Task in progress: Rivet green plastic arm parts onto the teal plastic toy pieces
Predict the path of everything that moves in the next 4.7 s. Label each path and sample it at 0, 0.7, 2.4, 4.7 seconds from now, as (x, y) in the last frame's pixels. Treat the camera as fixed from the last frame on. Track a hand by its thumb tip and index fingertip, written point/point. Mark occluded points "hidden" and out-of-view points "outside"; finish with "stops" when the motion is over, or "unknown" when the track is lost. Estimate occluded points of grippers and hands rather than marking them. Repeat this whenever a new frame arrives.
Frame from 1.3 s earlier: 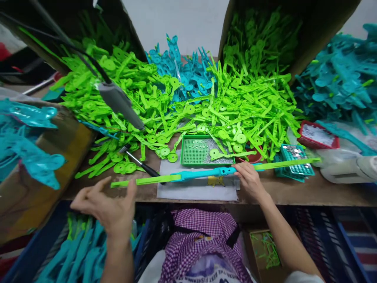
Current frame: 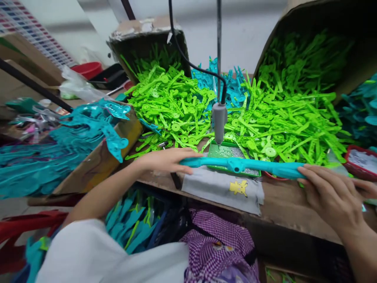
assembled teal toy bow with green arms: (237, 165) (240, 162) (223, 166) outside
left hand: (196, 173)/(206, 160) (175, 161)/(174, 149) (212, 176)/(213, 167) outside

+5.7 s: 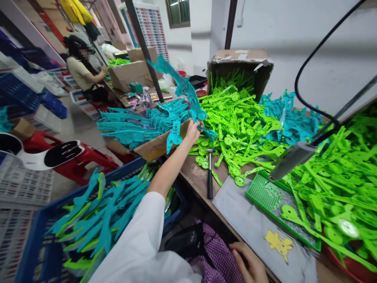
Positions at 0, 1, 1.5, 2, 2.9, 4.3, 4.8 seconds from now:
teal toy bow half-shell with wires: (184, 86) (229, 179) (290, 177) (290, 175) (288, 173) hidden (291, 177)
green plastic arm with round end: (306, 226) (306, 226) (304, 221) (337, 216) hidden hidden hidden
left hand: (201, 123)/(199, 119) (286, 264)/(287, 259) (266, 223)/(269, 212) (263, 216)/(266, 204) (264, 214)/(265, 207) unknown
right hand: (234, 255)/(228, 249) (288, 265)/(288, 252) (328, 248)/(326, 236) (330, 224)/(325, 224) outside outside (288, 206)/(284, 202)

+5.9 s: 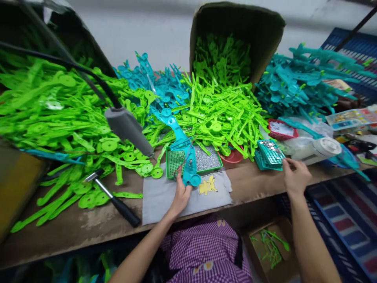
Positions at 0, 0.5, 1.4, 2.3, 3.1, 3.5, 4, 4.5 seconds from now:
teal toy bow half-shell with wires: (181, 142) (182, 143) (184, 144) (191, 185) (180, 193) (181, 192) (182, 193) (180, 195)

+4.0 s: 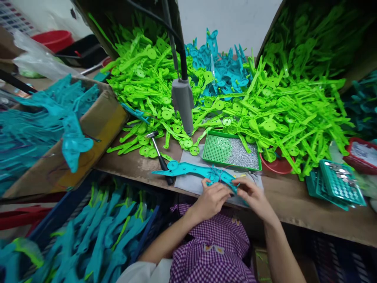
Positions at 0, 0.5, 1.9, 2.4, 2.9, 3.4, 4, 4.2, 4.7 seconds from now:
left hand: (229, 196)/(232, 198) (205, 168)/(214, 167) (210, 209)/(222, 206) (203, 189)/(204, 184) (203, 177)/(201, 174) (208, 177)/(212, 178) (211, 186)/(214, 176) (211, 187)/(214, 177) (212, 187)/(215, 180)
right hand: (233, 189)/(231, 183) (238, 180)/(234, 176) (226, 213)/(222, 186) (212, 190)/(211, 194) (224, 182)/(222, 184) (227, 189)/(228, 195) (220, 186)/(223, 192) (220, 188)/(222, 190) (219, 180)/(219, 184)

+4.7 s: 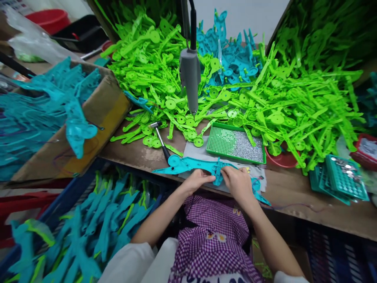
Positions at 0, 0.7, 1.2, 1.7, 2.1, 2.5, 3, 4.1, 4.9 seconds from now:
left hand: (216, 179)/(219, 172) (214, 175)/(215, 174) (207, 162)/(207, 164) (209, 164)/(208, 165) (209, 162)/(209, 163) (197, 160)/(197, 161) (203, 160)/(203, 161) (151, 147)/(150, 146) (163, 153)/(163, 153)
right hand: (223, 172)/(223, 176) (222, 173)/(222, 176) (225, 176)/(220, 176) (226, 179)/(220, 177) (230, 182)/(223, 177) (266, 183)/(265, 175) (261, 175)/(262, 173) (231, 170)/(231, 169) (253, 191)/(254, 189)

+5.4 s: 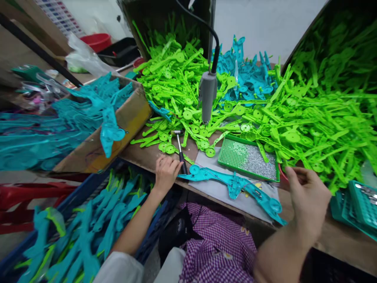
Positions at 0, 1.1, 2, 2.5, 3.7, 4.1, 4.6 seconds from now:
green plastic arm with round end: hidden hidden (200, 156) (213, 177) (191, 166) (193, 169) (189, 169)
left hand: (180, 163)/(178, 166) (189, 181)/(191, 181) (179, 156)/(181, 149) (190, 150)/(193, 150) (193, 185)/(194, 183) (196, 189)/(194, 185) (196, 195)/(198, 195)
right hand: (291, 171)/(293, 170) (207, 170)/(203, 160) (205, 164)/(207, 156) (226, 194)/(226, 185) (200, 179)/(198, 167) (201, 183)/(199, 174) (220, 158)/(214, 153)

